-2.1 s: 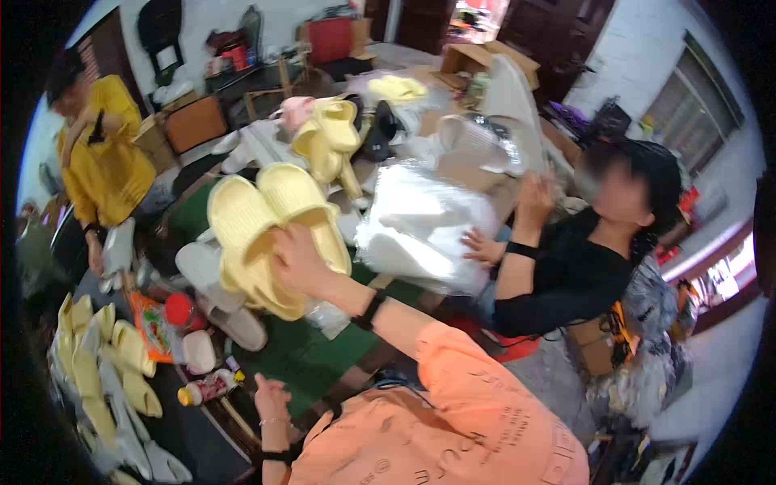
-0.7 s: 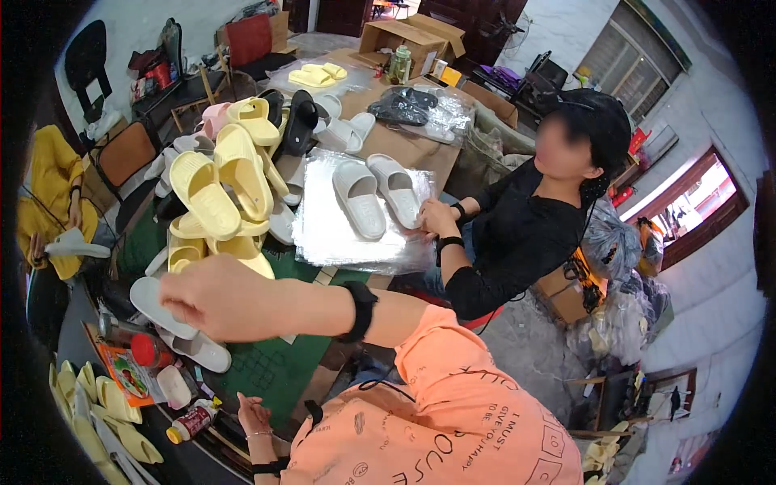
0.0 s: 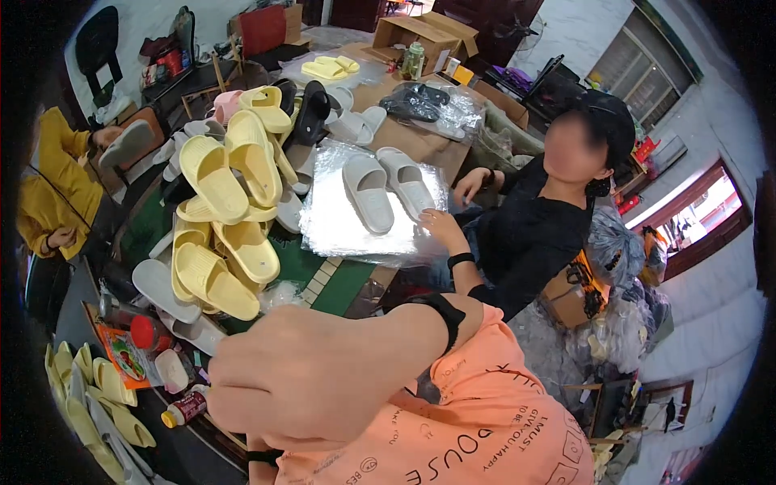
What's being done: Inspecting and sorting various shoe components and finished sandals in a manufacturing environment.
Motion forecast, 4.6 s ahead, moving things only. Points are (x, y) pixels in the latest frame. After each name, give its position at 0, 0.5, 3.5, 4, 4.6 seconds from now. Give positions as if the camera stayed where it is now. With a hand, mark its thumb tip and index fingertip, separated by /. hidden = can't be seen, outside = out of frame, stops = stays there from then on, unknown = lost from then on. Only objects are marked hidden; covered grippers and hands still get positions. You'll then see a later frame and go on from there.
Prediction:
light gray slide sandal: hidden hidden (131, 456) (120, 439) (106, 428)
left hand: (242, 379)/(261, 387) (246, 379)/(269, 389) (144, 445)/(141, 441) (139, 434)/(128, 423) (146, 457)/(145, 445)
right hand: (266, 434)/(239, 408) (407, 229)/(404, 225) (308, 375)/(328, 371) (281, 364)/(309, 364) (267, 378)/(268, 360)

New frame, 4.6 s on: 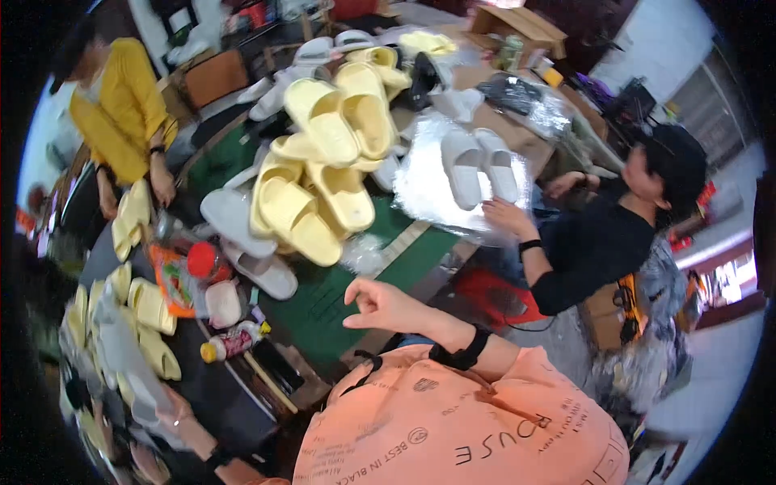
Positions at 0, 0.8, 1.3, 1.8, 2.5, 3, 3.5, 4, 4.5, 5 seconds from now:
light gray slide sandal: (131, 370) (321, 272) (283, 297) (303, 336) (310, 332) (320, 338) stops
light gray slide sandal: (124, 346) (393, 254) (385, 269) (349, 313) stops
left hand: (160, 381)/(162, 370) (320, 297)/(328, 288) (287, 328)/(273, 308) (305, 368)/(307, 357) (332, 324)/(318, 310) (346, 323)/(345, 321) (342, 332)/(339, 332) (312, 322)/(312, 321) (283, 307)/(282, 309) (294, 304)/(294, 302)
right hand: (351, 323)/(356, 305) (379, 304)/(381, 275) (406, 291)/(401, 277) (366, 312)/(369, 311) (370, 295)/(373, 297) (351, 322)/(352, 322) (347, 334)/(347, 335) (355, 344)/(357, 345) (330, 359)/(330, 359) (317, 354)/(317, 350)

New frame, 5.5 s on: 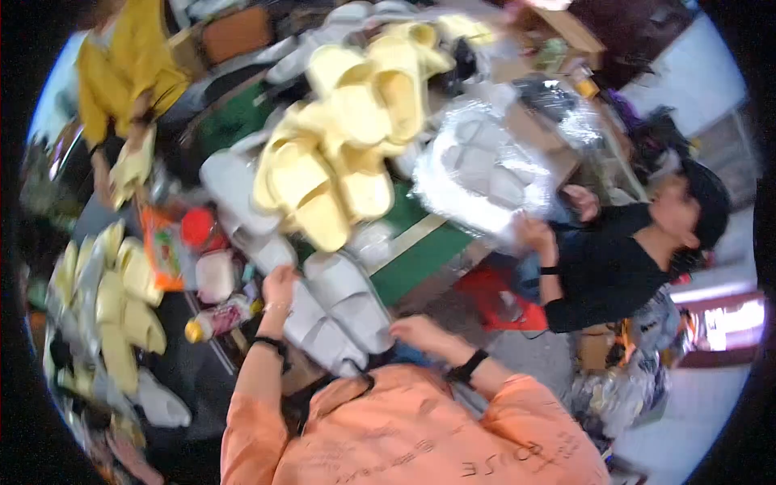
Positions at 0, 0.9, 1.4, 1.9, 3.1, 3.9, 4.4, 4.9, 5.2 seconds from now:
left hand: (288, 271)/(289, 268) (308, 272)/(310, 267) (315, 271)/(317, 271) (326, 262)/(324, 263) (325, 276)/(327, 277) (317, 273)/(321, 275) (314, 269)/(301, 261) (316, 276)/(312, 270) (312, 284)/(309, 283)
right hand: (395, 331)/(393, 329) (355, 333)/(356, 334) (349, 300)/(349, 304) (359, 296)/(359, 298) unknown

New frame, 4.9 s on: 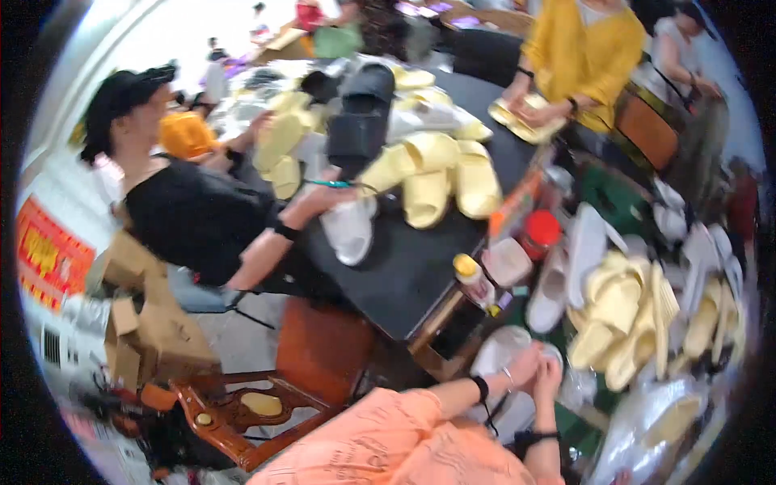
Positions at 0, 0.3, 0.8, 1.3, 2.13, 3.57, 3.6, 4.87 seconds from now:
left hand: (540, 355)/(541, 349) (531, 354)/(530, 350) (526, 341)/(529, 341) (526, 342)/(529, 343) (528, 346)/(524, 345) (536, 348)/(534, 350) (536, 348)/(534, 350) (518, 350)/(519, 348)
right hand: (542, 360)/(540, 364) (536, 352)/(536, 353) (534, 355)/(534, 354) (530, 352)/(530, 354) (529, 351)/(529, 351) (536, 355)/(536, 358) (536, 355)/(536, 358) (494, 397)/(503, 380)

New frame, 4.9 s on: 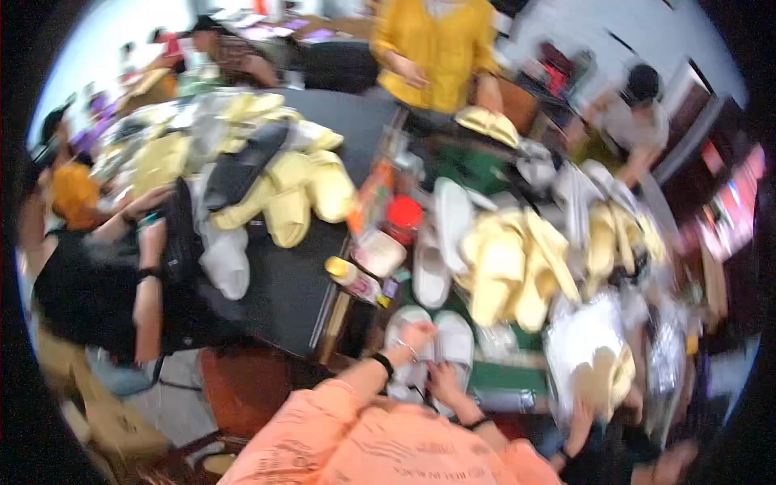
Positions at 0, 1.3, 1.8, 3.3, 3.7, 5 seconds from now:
light gray slide sandal: (407, 354) (587, 218) (575, 221) (575, 237) stops
light gray slide sandal: (451, 359) (625, 223) (613, 226) (606, 236) stops
black slide sandal: (246, 160) (246, 160) (246, 160) (463, 266) (421, 311) (410, 341)
black slide sandal: (249, 173) (249, 173) (249, 173) (487, 273) (547, 305) (454, 369)
left hand: (425, 331)/(425, 330) (355, 339)/(361, 342) (256, 255)/(259, 253) (396, 308)/(411, 308) (370, 326)/(377, 322) (421, 330)/(422, 313)
right hand: (424, 381)/(424, 363) (601, 228)/(611, 215) (588, 245)/(593, 230) (448, 305)/(453, 278) (523, 323)/(522, 307) (467, 361)/(478, 352)

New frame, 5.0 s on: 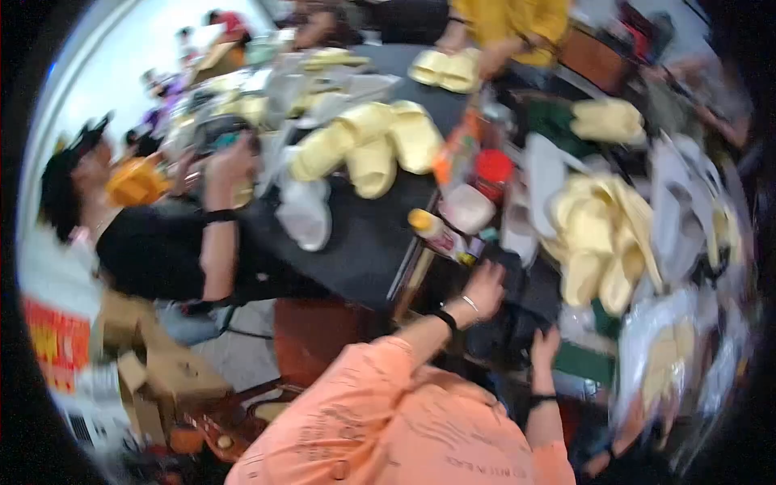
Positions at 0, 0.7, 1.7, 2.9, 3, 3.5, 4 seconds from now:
black slide sandal: (529, 339) (536, 313) stops
left hand: (504, 293)/(507, 275) (511, 330)/(527, 310) (516, 332)/(529, 306) (532, 325)/(529, 325) (526, 314)/(524, 314) (510, 285)/(509, 282) (511, 278)/(508, 277)
right hand: (543, 333)/(555, 325) (586, 324)/(587, 324) (591, 375)/(590, 373) (538, 320)/(541, 321) (528, 320)/(528, 319) (508, 349)/(504, 353) (498, 306)/(494, 310)

